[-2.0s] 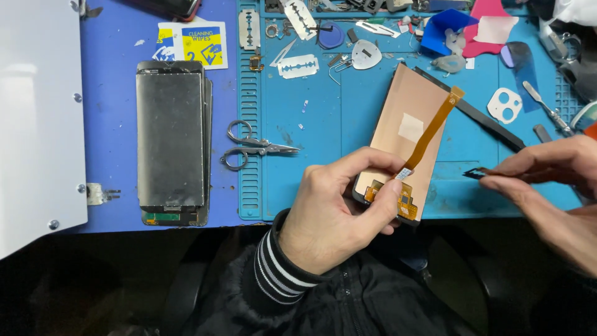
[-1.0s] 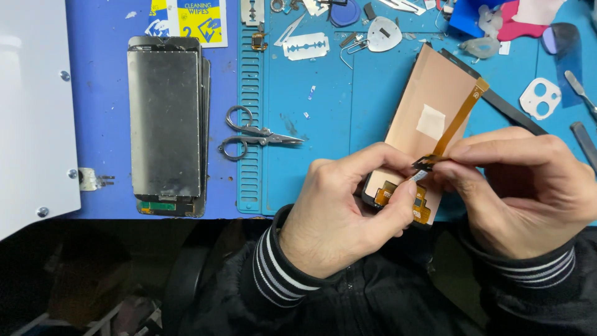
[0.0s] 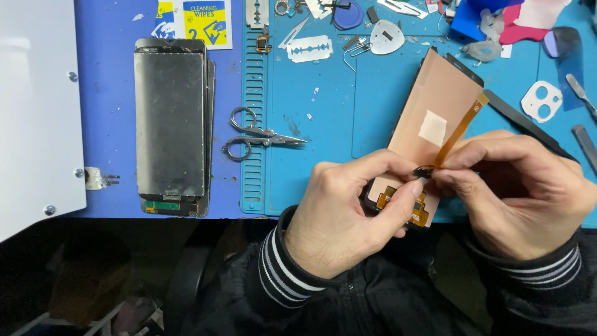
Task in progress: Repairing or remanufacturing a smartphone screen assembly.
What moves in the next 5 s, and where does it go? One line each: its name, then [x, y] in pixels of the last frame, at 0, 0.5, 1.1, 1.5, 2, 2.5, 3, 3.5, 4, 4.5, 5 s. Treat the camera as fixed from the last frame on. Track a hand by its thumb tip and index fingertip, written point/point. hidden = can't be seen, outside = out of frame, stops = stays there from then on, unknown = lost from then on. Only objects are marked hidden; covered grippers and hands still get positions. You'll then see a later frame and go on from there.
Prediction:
copper-backed phone screen with orange flex cable: [424, 138] [428, 138] [440, 126] [438, 136] [447, 143] [435, 149] [427, 146] [422, 145] [422, 147] stops
razor blade with yellow tape: [426, 172] [430, 173] [450, 161] [466, 179] [479, 162] [448, 170] [439, 169] [432, 169] [431, 175] [426, 180] [423, 187]
left hand: [419, 187]/[415, 189] [422, 188]/[418, 185] [433, 172]/[428, 176] [432, 178]/[423, 182] [443, 179]/[435, 177] [420, 191]/[427, 179] [415, 188]/[423, 178] [410, 185]/[418, 176] [411, 188]/[417, 181] [411, 191]/[417, 186] [409, 196]/[419, 189]
right hand: [440, 161]/[458, 159] [442, 164]/[461, 164] [454, 161]/[457, 160] [465, 173]/[464, 164] [479, 163]/[496, 146] [455, 164]/[474, 149] [454, 161]/[475, 153] [444, 157]/[463, 155] [446, 162]/[462, 163] [442, 166]/[451, 170] [440, 169]/[442, 178]

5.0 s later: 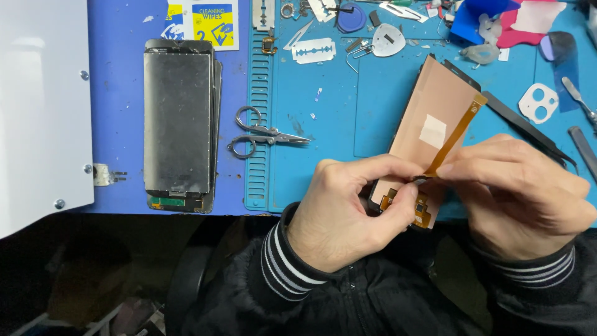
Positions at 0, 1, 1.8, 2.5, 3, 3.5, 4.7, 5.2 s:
copper-backed phone screen with orange flex cable: [426, 142] [429, 144] [437, 134] [423, 141] [427, 181] [442, 220] [420, 174] [432, 173]
razor blade with yellow tape: [425, 178] [419, 195] [550, 151] [550, 151] [550, 151] [550, 151] [550, 151] [556, 151]
left hand: [410, 189]/[422, 181] [412, 196]/[425, 185] [426, 191]/[440, 176] [440, 219]/[421, 176] [377, 226]/[350, 170] [443, 222]/[410, 124] [360, 233]/[316, 139] [454, 222]/[450, 128]
right hand: [443, 161]/[445, 170] [447, 205]/[433, 188] [516, 179]/[544, 155] [456, 220]/[448, 178] [496, 159]/[534, 71] [472, 166]/[466, 131] [535, 161]/[550, 135] [536, 162]/[551, 138]

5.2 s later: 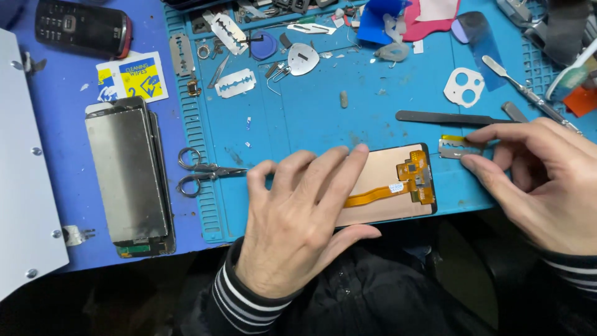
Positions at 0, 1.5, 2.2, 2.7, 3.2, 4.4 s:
copper-backed phone screen with orange flex cable: [356, 187] [344, 186] [358, 180] stops
razor blade with yellow tape: [460, 147] [481, 151] hidden hidden hidden hidden
double-ended metal spatula tool: [545, 105] outside [493, 132] [481, 134] [468, 126] [531, 103]
left hand: [384, 229]/[356, 146] [413, 202]/[420, 186] [407, 175]/[399, 171] [402, 176]/[396, 173] [403, 174]/[396, 175] [420, 184]/[424, 167]
right hand: [464, 157]/[473, 133] outside/[577, 152] [442, 149]/[454, 145] [444, 150]/[443, 145] [431, 146]/[427, 140] [449, 132]/[438, 134]

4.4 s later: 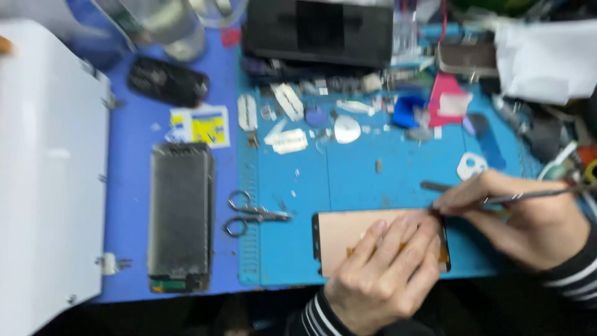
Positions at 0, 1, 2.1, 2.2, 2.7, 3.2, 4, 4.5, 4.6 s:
double-ended metal spatula tool: [527, 195] [518, 198] [494, 203] [509, 199] [514, 196] [476, 205] [468, 192] [454, 187] [453, 183]
left hand: [439, 252]/[438, 236] [442, 253]/[443, 249] [438, 258]/[447, 245] [440, 258]/[446, 245] [425, 253]/[431, 233] [418, 251]/[416, 233] [413, 249]/[414, 227] [407, 250]/[411, 232] [406, 252]/[412, 228]
right hand: [454, 207]/[445, 208] [450, 210]/[441, 209] [434, 213]/[429, 216] [439, 212]/[433, 214] [430, 207]/[424, 207] [415, 210]/[413, 208] [412, 207]/[413, 203] [400, 202]/[399, 201] [398, 202]/[397, 200]

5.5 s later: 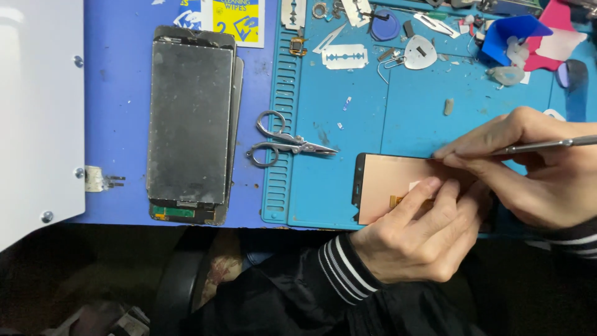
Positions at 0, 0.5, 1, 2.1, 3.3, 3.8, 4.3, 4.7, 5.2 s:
copper-backed phone screen with orange flex cable: [424, 193] [424, 193] [424, 193] [435, 193] [450, 199] [454, 201] stops
double-ended metal spatula tool: [555, 144] [542, 144] [521, 147] outside [592, 164] [576, 172] [557, 160] [537, 158] [536, 151]
left hand: [468, 225]/[475, 200] [471, 225]/[471, 204] [466, 222]/[466, 212] [454, 217]/[458, 207] [479, 226]/[493, 205] [477, 227]/[485, 201] [470, 222]/[476, 201] [461, 224]/[467, 211] [463, 223]/[468, 212]
right hand: [450, 154]/[455, 150] [442, 154]/[445, 150] [425, 156]/[425, 150] [546, 156]/[516, 157] [491, 160]/[511, 157] [477, 166]/[478, 166] [455, 167]/[453, 163] [439, 166]/[438, 162] [434, 163]/[434, 158]

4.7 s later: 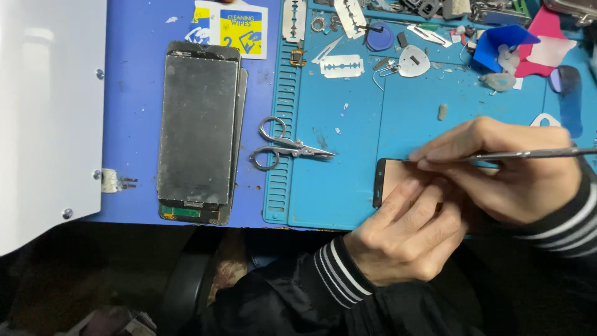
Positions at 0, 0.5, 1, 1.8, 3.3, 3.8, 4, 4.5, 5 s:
double-ended metal spatula tool: [527, 154] [526, 147] [530, 144] [532, 142] [577, 143] [558, 146] [530, 150] [513, 141] [513, 145]
left hand: [454, 219]/[461, 207] [455, 218]/[461, 208] [455, 219]/[462, 204] [458, 220]/[467, 200] [464, 223]/[477, 201] [463, 224]/[475, 201] [464, 224]/[474, 202] [455, 223]/[458, 216] [457, 224]/[458, 219]
right hand: [432, 163]/[432, 159] [428, 161]/[427, 155] [430, 159]/[437, 154] [432, 158]/[438, 153] [464, 158]/[471, 158] [456, 156]/[457, 155] [439, 161]/[441, 157] [420, 154]/[421, 155] [417, 157]/[418, 158]

